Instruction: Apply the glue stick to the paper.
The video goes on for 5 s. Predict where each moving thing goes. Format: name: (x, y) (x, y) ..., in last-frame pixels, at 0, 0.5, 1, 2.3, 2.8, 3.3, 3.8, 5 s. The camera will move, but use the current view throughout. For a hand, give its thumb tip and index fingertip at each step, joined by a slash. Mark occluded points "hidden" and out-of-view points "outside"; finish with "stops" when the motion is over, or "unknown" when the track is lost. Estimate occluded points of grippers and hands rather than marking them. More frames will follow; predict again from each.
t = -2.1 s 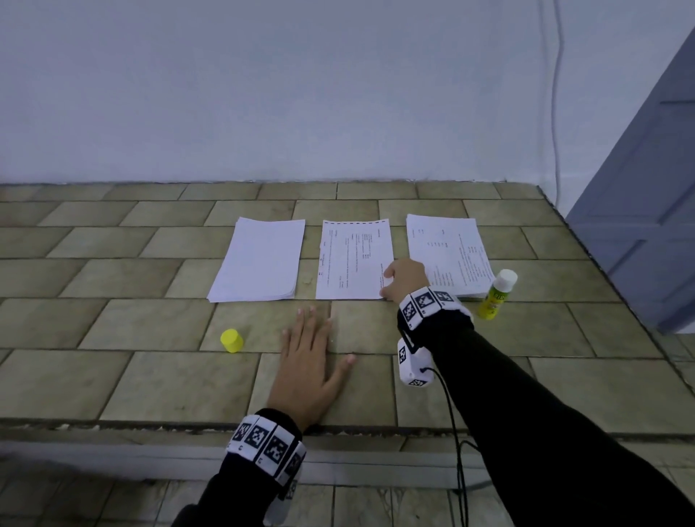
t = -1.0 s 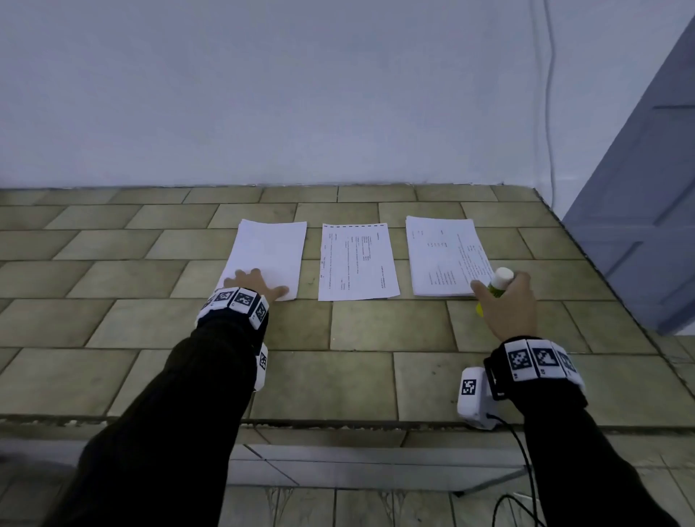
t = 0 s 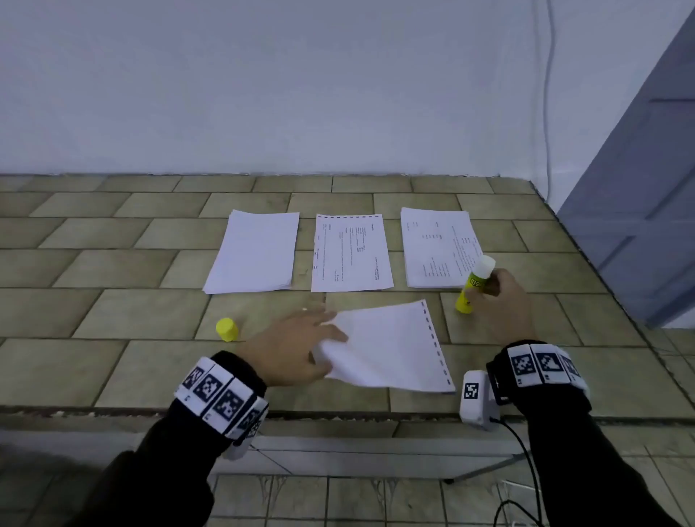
yellow glue stick: (475, 285) (412, 291) (333, 296) (349, 311) (352, 322) (444, 324) (318, 364) (337, 367)
blank perforated paper sheet: (384, 347) (373, 361) stops
left hand: (333, 362)/(348, 330) (326, 349)/(315, 309) (334, 351)/(310, 306) (338, 358)/(312, 306) (337, 357)/(314, 308) (335, 356)/(314, 308) (315, 352)/(314, 310) (315, 344)/(312, 309)
right hand: (471, 288)/(480, 274) (404, 297)/(418, 271) (328, 309)/(334, 297) (343, 325)/(351, 314) (348, 334)/(353, 325) (436, 332)/(446, 328) (313, 375)/(311, 359) (331, 381)/(334, 365)

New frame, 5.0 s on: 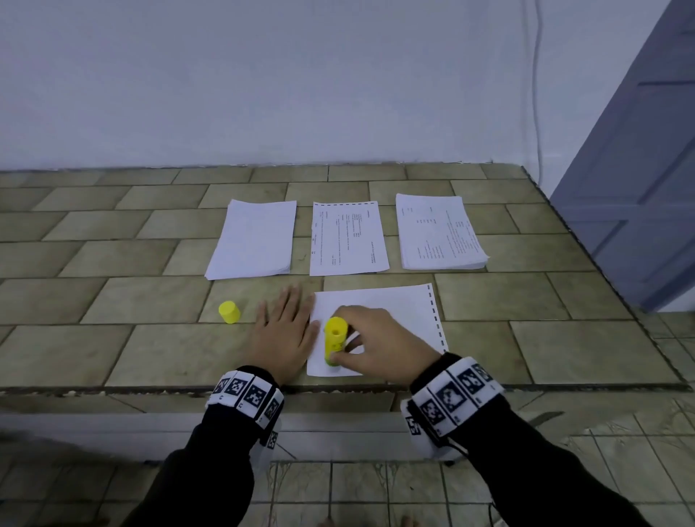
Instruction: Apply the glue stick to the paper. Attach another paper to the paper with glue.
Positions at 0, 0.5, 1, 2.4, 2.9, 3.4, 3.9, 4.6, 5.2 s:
yellow glue stick: (336, 340) (323, 298) (362, 307) (427, 330) (422, 274) (446, 293) (475, 269) (478, 263) (478, 263)
left hand: (314, 323)/(311, 292) (310, 320)/(311, 290) (338, 334)/(313, 289) (341, 340)/(311, 292) (341, 341)/(312, 291) (339, 340)/(312, 290) (337, 337)/(311, 290) (329, 328)/(309, 288) (328, 329)/(310, 288)
right hand: (330, 354)/(332, 339) (321, 313)/(322, 301) (358, 320)/(362, 307) (422, 346)/(413, 327) (420, 288)/(422, 281) (450, 293)/(449, 282) (469, 276)/(486, 264) (415, 248)/(417, 237) (427, 247)/(431, 246)

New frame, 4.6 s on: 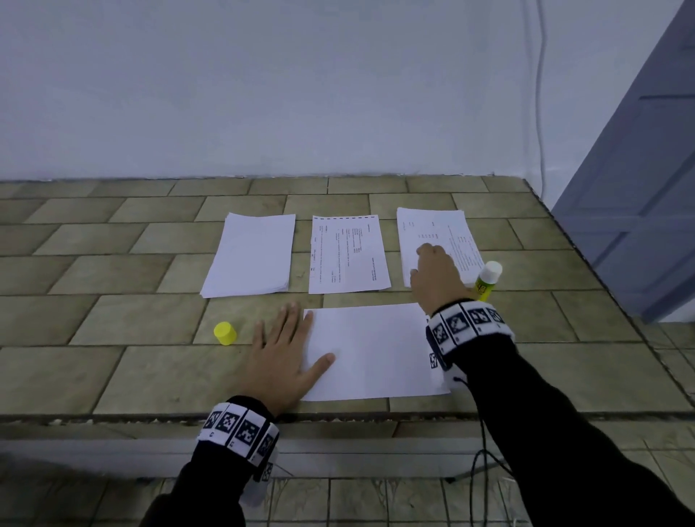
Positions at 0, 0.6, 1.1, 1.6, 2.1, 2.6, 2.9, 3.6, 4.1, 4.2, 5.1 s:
printed paper sheet: (439, 243) (431, 243) (353, 314) (365, 321) (371, 345) (371, 350) stops
left hand: (329, 353)/(308, 307) (328, 354)/(309, 308) (273, 307)/(291, 301) (309, 334)/(321, 317) (319, 344)/(326, 325) (319, 350)/(322, 329) (319, 352)/(321, 330) (319, 355)/(319, 332) (318, 357)/(316, 332) (317, 356)/(311, 323) (328, 345)/(314, 317)
right hand: (417, 266)/(420, 254) (429, 264)/(433, 263) (397, 321)/(389, 306) (427, 337)/(413, 316) (430, 347)/(422, 330) (436, 366)/(425, 344) (436, 369)/(426, 346) (436, 371)/(426, 348) (435, 368)/(423, 348) (434, 366)/(422, 346) (391, 338)/(405, 307)

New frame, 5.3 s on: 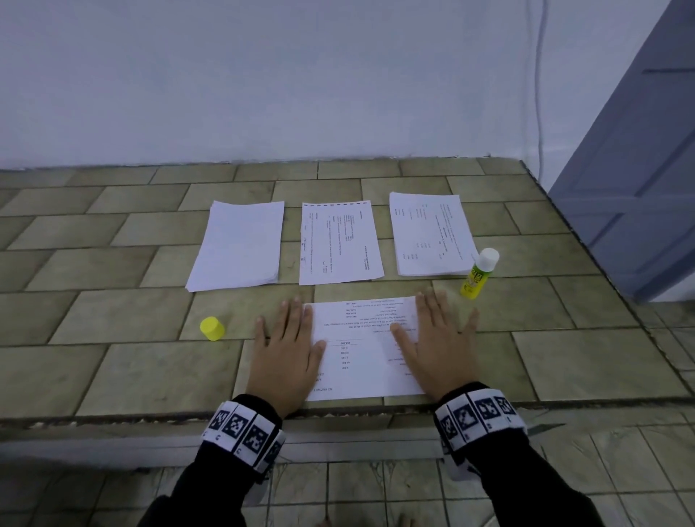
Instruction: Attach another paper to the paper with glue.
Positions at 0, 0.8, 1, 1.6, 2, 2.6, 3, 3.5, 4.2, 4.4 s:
printed paper sheet: (363, 347) (363, 347) (363, 347) (363, 347) (363, 347) (371, 300) (350, 231) (336, 242) stops
left hand: (319, 338)/(305, 312) (320, 337)/(307, 309) (321, 339)/(308, 314) (320, 338)/(307, 308) (320, 337)/(302, 307) (323, 339)/(301, 295) (324, 339)/(305, 302) (324, 338)/(307, 305) (277, 242)/(273, 241) (258, 248)/(228, 249)
right hand: (394, 324)/(414, 294) (388, 325)/(403, 304) (328, 352)/(336, 313) (401, 315)/(405, 290) (405, 312)/(392, 288) (432, 256)/(424, 261) (398, 235)/(392, 236) (377, 262)/(380, 251) (443, 240)/(474, 207) (450, 260)/(493, 231)

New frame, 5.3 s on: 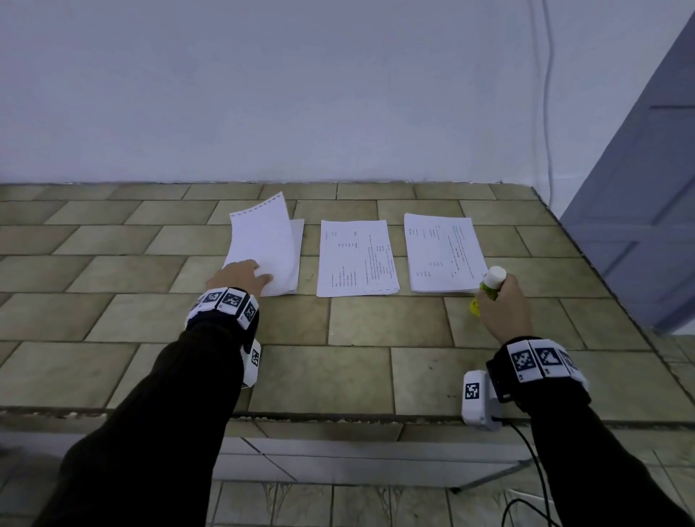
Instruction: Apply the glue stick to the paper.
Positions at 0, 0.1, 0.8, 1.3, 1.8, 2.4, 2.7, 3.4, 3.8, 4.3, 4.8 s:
yellow glue stick: (488, 291) (487, 290) (482, 290) (442, 289) (379, 290) (332, 304) (359, 305) (360, 321) (349, 333) (454, 339) (338, 387)
blank perforated paper sheet: (262, 240) (262, 234) (403, 357) (391, 363) stops
left hand: (269, 273)/(253, 264) (265, 256)/(249, 253) (351, 378)/(367, 348) (342, 357)/(335, 317) (350, 373)/(335, 325) (352, 374)/(331, 322) (350, 374)/(330, 323) (358, 382)/(327, 321) (357, 382)/(328, 321) (341, 364)/(328, 323) (329, 359)/(328, 329)
right hand: (481, 293)/(492, 284) (480, 292)/(492, 284) (475, 295)/(486, 281) (435, 298)/(449, 277) (385, 304)/(398, 298) (335, 314)/(342, 298) (367, 316)/(376, 303) (358, 336)/(368, 337) (347, 344)/(353, 331) (455, 326)/(461, 341) (331, 394)/(338, 379)

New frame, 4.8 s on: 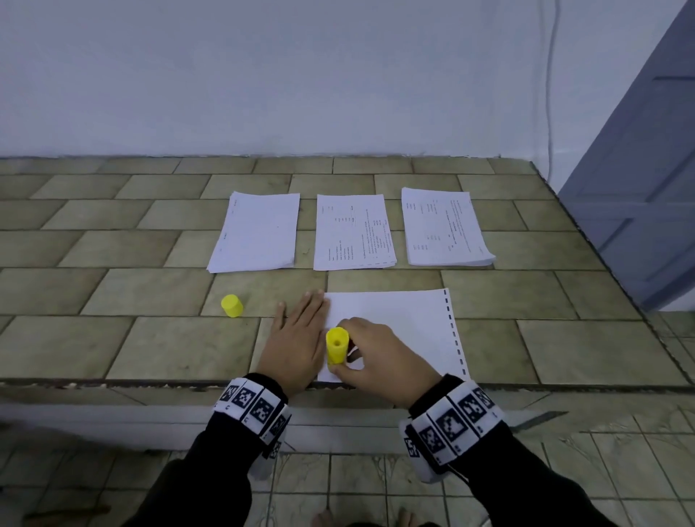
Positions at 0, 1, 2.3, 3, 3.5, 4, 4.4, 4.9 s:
yellow glue stick: (338, 348) (385, 337) (390, 338) (393, 282) (431, 327) (433, 296) (443, 277) (472, 279)
left hand: (327, 330)/(326, 302) (327, 327)/(328, 298) (353, 349)/(328, 298) (351, 350)/(325, 294) (341, 348)/(318, 297) stops
right hand: (330, 362)/(336, 348) (378, 351)/(379, 337) (383, 351)/(382, 341) (386, 281)/(397, 292) (422, 340)/(418, 328) (428, 310)/(426, 303) (434, 288)/(438, 267) (471, 294)/(475, 276)

